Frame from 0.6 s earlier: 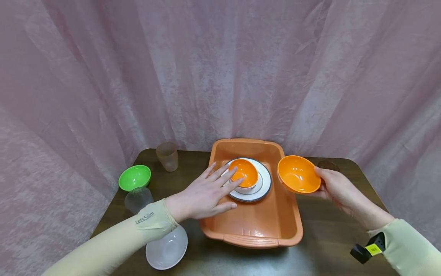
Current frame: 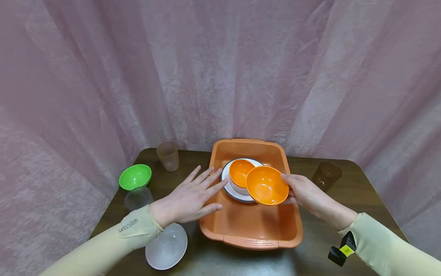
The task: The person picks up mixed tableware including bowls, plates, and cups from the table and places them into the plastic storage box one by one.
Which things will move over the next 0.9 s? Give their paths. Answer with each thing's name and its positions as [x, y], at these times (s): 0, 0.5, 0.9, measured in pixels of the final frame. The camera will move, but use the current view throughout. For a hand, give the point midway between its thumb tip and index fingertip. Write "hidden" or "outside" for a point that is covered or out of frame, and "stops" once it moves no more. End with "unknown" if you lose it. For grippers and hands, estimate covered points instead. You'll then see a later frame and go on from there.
orange bowl: [267, 186] [258, 187] [255, 188]
left hand: [223, 192] [233, 179] [240, 182]
right hand: [274, 177] [265, 178] [262, 179]

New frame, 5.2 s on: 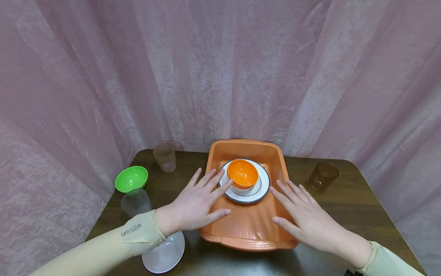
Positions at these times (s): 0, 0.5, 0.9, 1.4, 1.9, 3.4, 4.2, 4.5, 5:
left hand: [229, 194] [228, 212] unknown
right hand: [270, 202] [270, 211] [268, 212] [274, 206] [302, 191] unknown

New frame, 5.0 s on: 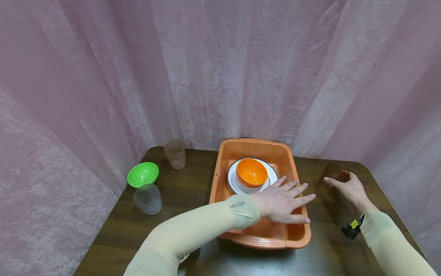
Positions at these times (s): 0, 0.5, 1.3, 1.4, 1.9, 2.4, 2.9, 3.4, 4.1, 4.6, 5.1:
brown transparent cup: [333, 177] [335, 178] [329, 175] [326, 176] [304, 179] [286, 187] [276, 188] [269, 189] [267, 189] [264, 189] [261, 190]
left hand: [310, 208] [303, 203] [274, 193] [269, 193] [244, 195] [235, 200] [244, 188] [261, 186] [266, 193] [261, 192] [258, 194]
right hand: [332, 173] [331, 171] [324, 170] [320, 171] [296, 176] [278, 183] [268, 182] [263, 185] [261, 185] [271, 186] [282, 194]

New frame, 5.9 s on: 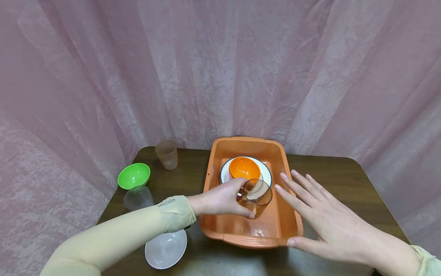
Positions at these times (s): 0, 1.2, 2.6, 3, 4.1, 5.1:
brown transparent cup: [256, 197] [277, 220] [278, 220] [278, 220] [278, 220] hidden
left hand: [252, 202] [269, 222] [253, 192] [242, 197] [229, 207] [177, 194]
right hand: [279, 212] [289, 213] [293, 207] [293, 204] [277, 210] [225, 226]

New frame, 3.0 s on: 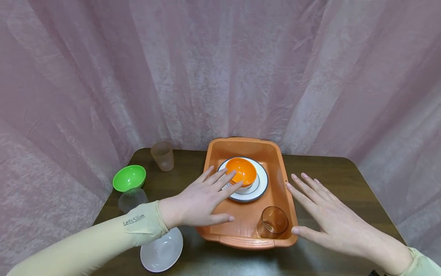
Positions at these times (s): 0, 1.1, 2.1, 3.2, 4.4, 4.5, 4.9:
left hand: [237, 199] [223, 209] [171, 196] [121, 200] [138, 206] stops
right hand: [287, 206] [271, 212] [219, 229] [161, 208] [163, 207] unknown

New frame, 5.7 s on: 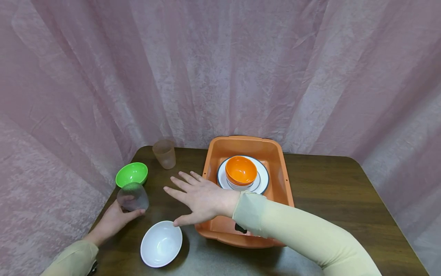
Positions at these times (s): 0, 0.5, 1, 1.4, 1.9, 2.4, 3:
frosted clear cup: [133, 198] [134, 192] [154, 182] [180, 176] [214, 177] [239, 177] [240, 178]
left hand: [138, 203] [140, 197] [158, 187] [183, 183] [215, 184] [235, 187] [237, 187]
right hand: [168, 204] [175, 199] [199, 191] [222, 187] [251, 192] [272, 194] [270, 186]

